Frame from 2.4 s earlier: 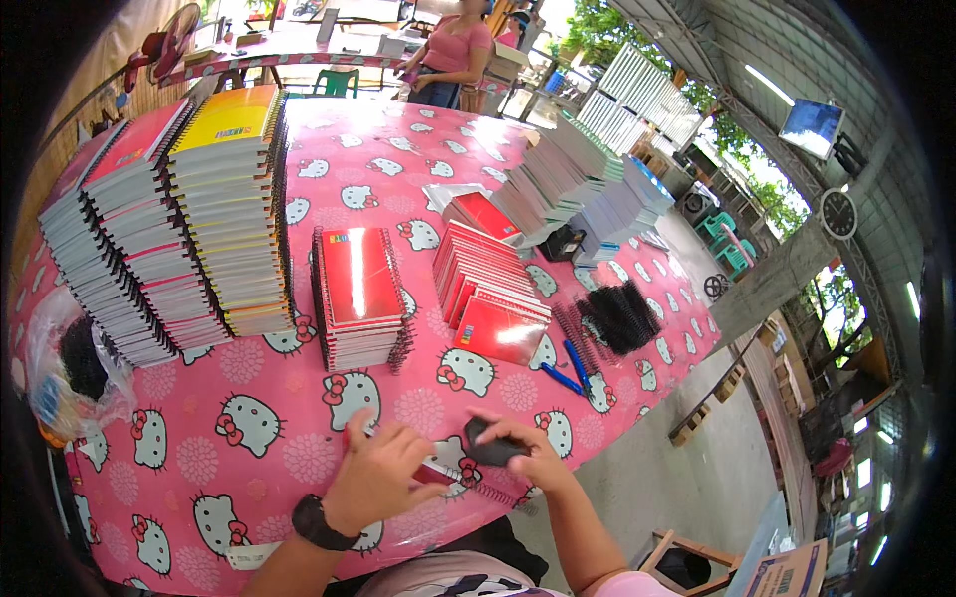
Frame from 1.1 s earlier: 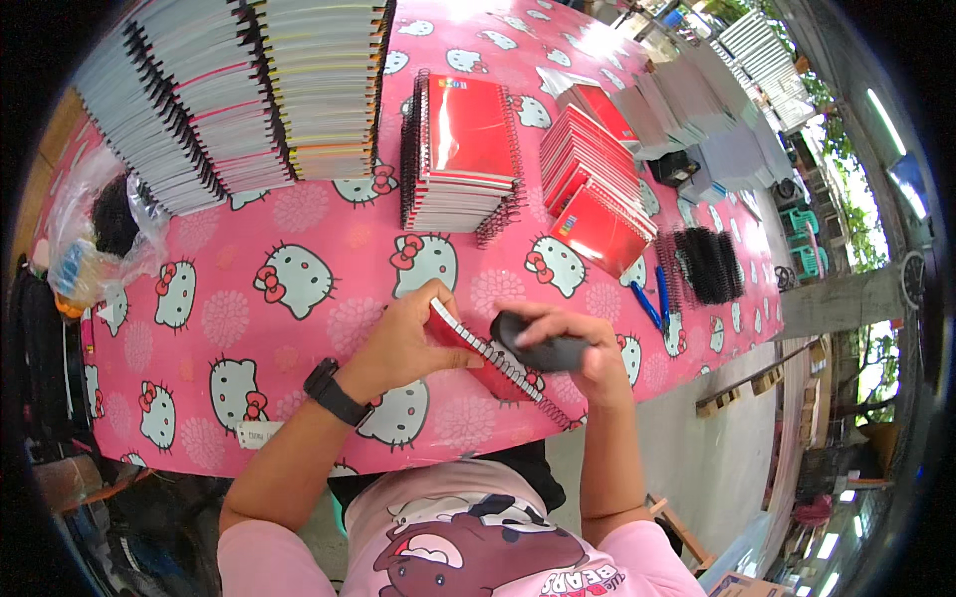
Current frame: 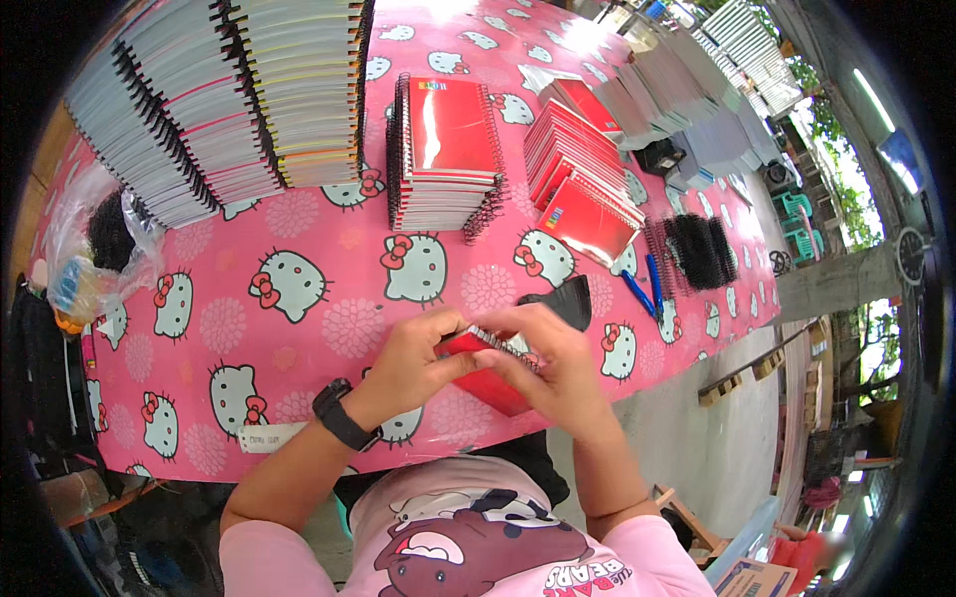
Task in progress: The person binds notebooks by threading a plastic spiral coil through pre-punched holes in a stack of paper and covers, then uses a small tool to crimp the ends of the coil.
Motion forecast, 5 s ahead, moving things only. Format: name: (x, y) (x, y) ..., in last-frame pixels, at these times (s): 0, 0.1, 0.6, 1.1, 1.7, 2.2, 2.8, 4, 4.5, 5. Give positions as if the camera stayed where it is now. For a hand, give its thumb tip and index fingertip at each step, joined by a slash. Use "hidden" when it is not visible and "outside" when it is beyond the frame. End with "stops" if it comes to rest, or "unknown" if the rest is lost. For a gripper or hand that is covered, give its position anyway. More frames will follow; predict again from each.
black rubber pad: (562, 304) (562, 304) (562, 304) (562, 304) (562, 304) (558, 311) (521, 335) (584, 319) (605, 323) (605, 323)
small red notebook: (485, 373) (487, 377) (491, 378) (491, 383) (477, 375) (458, 111) (419, 123) (476, 129) stops
black spiral coil: (511, 349) (505, 350) (499, 355) (494, 360) (480, 342) (425, 90) (375, 120) hidden hidden hidden
left hand: (485, 364)/(471, 343) (484, 362)/(473, 348) (486, 366)/(467, 352) (484, 369)/(472, 356) (477, 356)/(466, 331) (422, 125)/(394, 114) (394, 135)/(369, 102) (584, 233)/(603, 214) (573, 225)/(594, 199) (577, 233)/(591, 214)
right hand: (491, 354)/(496, 315) (478, 356)/(484, 327) (470, 365)/(489, 339) (466, 372)/(495, 350) (473, 353)/(479, 331) (561, 298)/(593, 262) (538, 168)/(521, 151) (562, 335)/(583, 297) (625, 319)/(643, 304) (633, 318)/(643, 306)

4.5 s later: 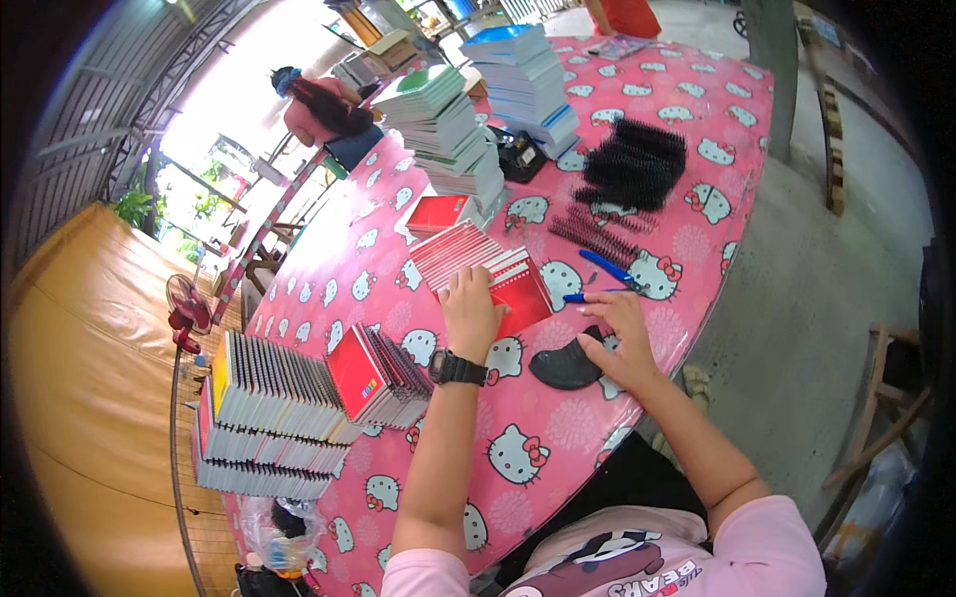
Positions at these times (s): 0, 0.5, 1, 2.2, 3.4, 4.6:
small red notebook: (515, 298) (508, 302) (493, 429) (485, 435) (489, 449) (497, 455)
black spiral coil: hidden hidden hidden hidden (557, 415) (531, 451)
left hand: (504, 307)/(488, 281) (501, 318)/(486, 303) (486, 443)/(473, 424) (493, 439)/(480, 436) (512, 447)/(503, 437) (511, 461)/(506, 449)
right hand: (584, 340)/(586, 313) (601, 323)/(598, 305) (559, 387)/(547, 363) (587, 214)/(592, 216) (551, 427)/(520, 406) (522, 447)/(513, 409)

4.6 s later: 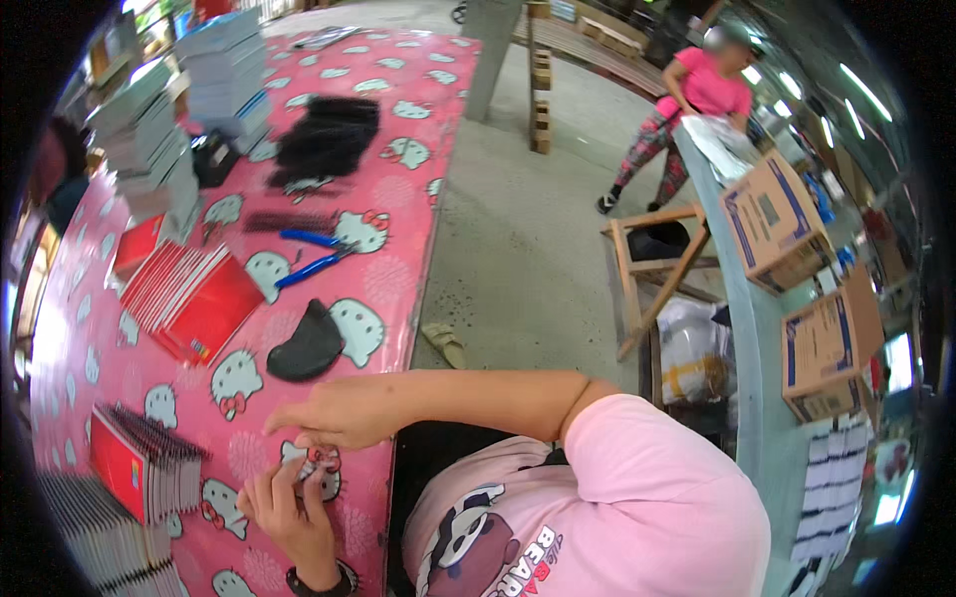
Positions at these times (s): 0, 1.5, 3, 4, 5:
black rubber pad: (308, 346) (303, 460) (244, 349) stops
small red notebook: (296, 478) (299, 508) (276, 521) (245, 533) (119, 457)
black spiral coil: (324, 455) (343, 494) (273, 498) (228, 503) (123, 481)
left hand: (313, 476)/(300, 466) (311, 505)/(260, 486) (308, 483)/(273, 488) (232, 512)/(218, 512) (210, 501)/(153, 518)
right hand: (313, 455)/(281, 420) (312, 482)/(307, 454) (289, 502)/(258, 484) (274, 497)/(255, 474) (142, 415)/(116, 379)

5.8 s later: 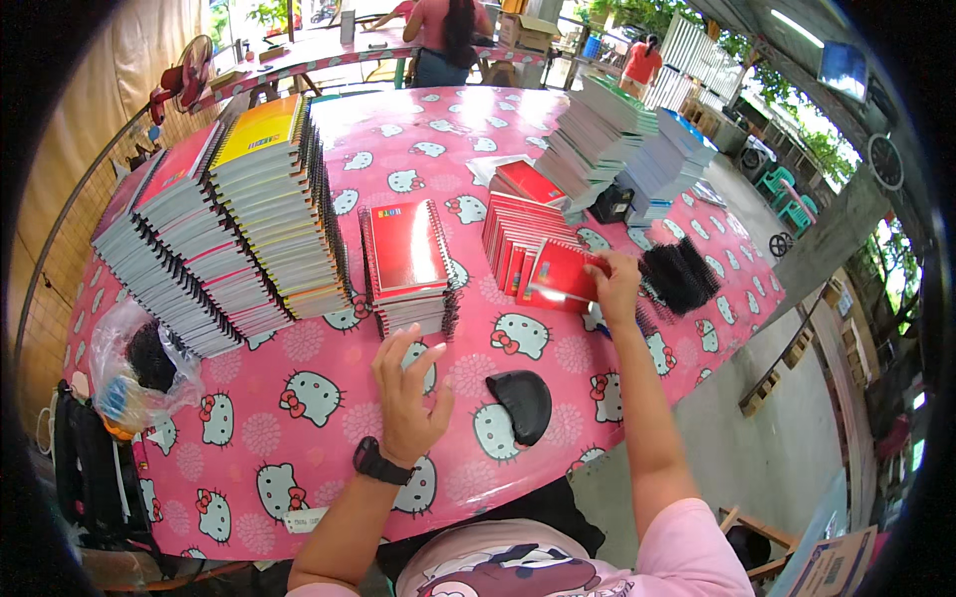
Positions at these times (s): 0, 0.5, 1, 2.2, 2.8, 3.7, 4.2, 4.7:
black rubber pad: (521, 403) (521, 403) (521, 403) (521, 403) (521, 403) (521, 403) (556, 334) (532, 345)
small red notebook: (566, 275) (517, 380) (490, 389) (476, 403) (464, 403) (465, 412) (462, 412) (468, 418)
black spiral coil: hidden hidden hidden (643, 300) (565, 390) (547, 425) (560, 433) (545, 449)
left hand: (441, 380)/(436, 347) (411, 376)/(390, 333) (464, 394)/(454, 368) (489, 414)/(494, 400) (486, 412)/(487, 401) (508, 428)/(513, 404) (508, 442)/(511, 421) (517, 439)/(508, 422)
right hand: (585, 269)/(597, 254) (539, 391)/(547, 376) (525, 381)/(528, 366) (640, 285)/(644, 280) (566, 390)/(549, 374) (536, 418)/(521, 393) (545, 369)/(562, 313) (529, 377)/(541, 327)

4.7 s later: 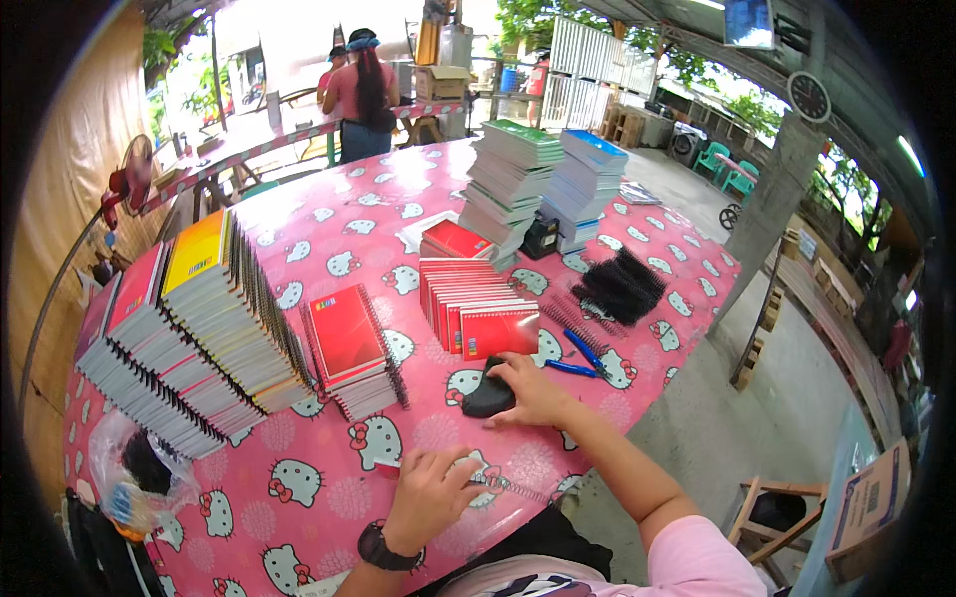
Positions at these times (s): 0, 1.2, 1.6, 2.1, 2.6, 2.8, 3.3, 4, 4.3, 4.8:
black rubber pad: (490, 393) (493, 447) (486, 456) (473, 461) (463, 439) (451, 446) (504, 396) stops
small red notebook: (429, 476) (441, 474) (441, 484) (443, 486) (449, 479) (449, 478) (462, 491) (451, 495) stops
black spiral coil: (515, 488) (510, 485) (497, 494) (487, 495) (462, 478) (462, 478) (468, 479) (449, 463) (447, 462) hidden
left hand: (486, 484)/(473, 472) (461, 488)/(447, 474) (455, 497)/(442, 461) (441, 490)/(415, 462) (449, 481)/(421, 463) (449, 481)/(423, 458) (455, 477)/(437, 456) (429, 464)/(430, 454) (433, 465)/(431, 459) (431, 468)/(414, 454)
right hand: (492, 424)/(493, 375) (503, 461)/(482, 441) (495, 470)/(476, 450) (483, 482)/(472, 457) (461, 454)/(468, 425) (466, 455)/(457, 444) (515, 410)/(517, 376) (428, 464)/(435, 450) stops

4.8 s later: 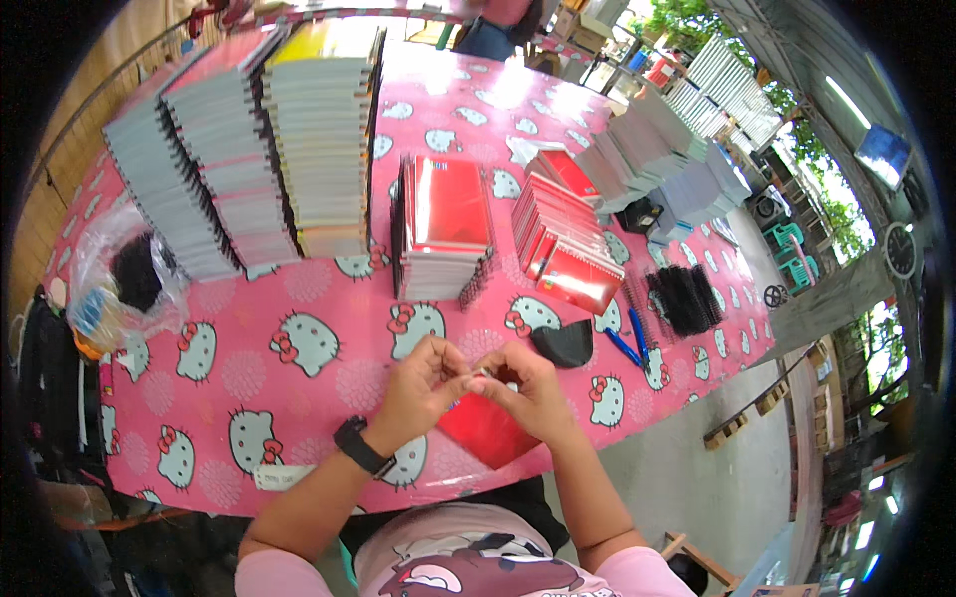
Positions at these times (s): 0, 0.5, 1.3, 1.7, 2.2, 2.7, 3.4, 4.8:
black rubber pad: (565, 343) (565, 343) (589, 342) (585, 341) (585, 341) (585, 341) (647, 350) (669, 359)
small red notebook: (488, 424) (482, 418) (416, 194) (419, 200) (421, 210) (450, 201) stops
small red notebook: (580, 278) (580, 278) (580, 278) (580, 278) (580, 278) (580, 278) (580, 278) (483, 373)
black spiral coil: hidden hidden (375, 191) (388, 191) (389, 197) (413, 196) stops
left hand: (472, 383)/(460, 362) (474, 382)/(461, 344) (394, 221)/(374, 200) (392, 213)/(384, 183) (402, 222)/(397, 195) (261, 414)/(245, 153) outside/(43, 435) (487, 367)/(499, 336)
right hand: (475, 384)/(484, 373) (470, 375)/(479, 364) (531, 314)/(536, 297) (477, 181)/(473, 170) (450, 143)/(429, 159) (526, 298)/(535, 268) (626, 354)/(657, 341) (532, 361)/(534, 342)

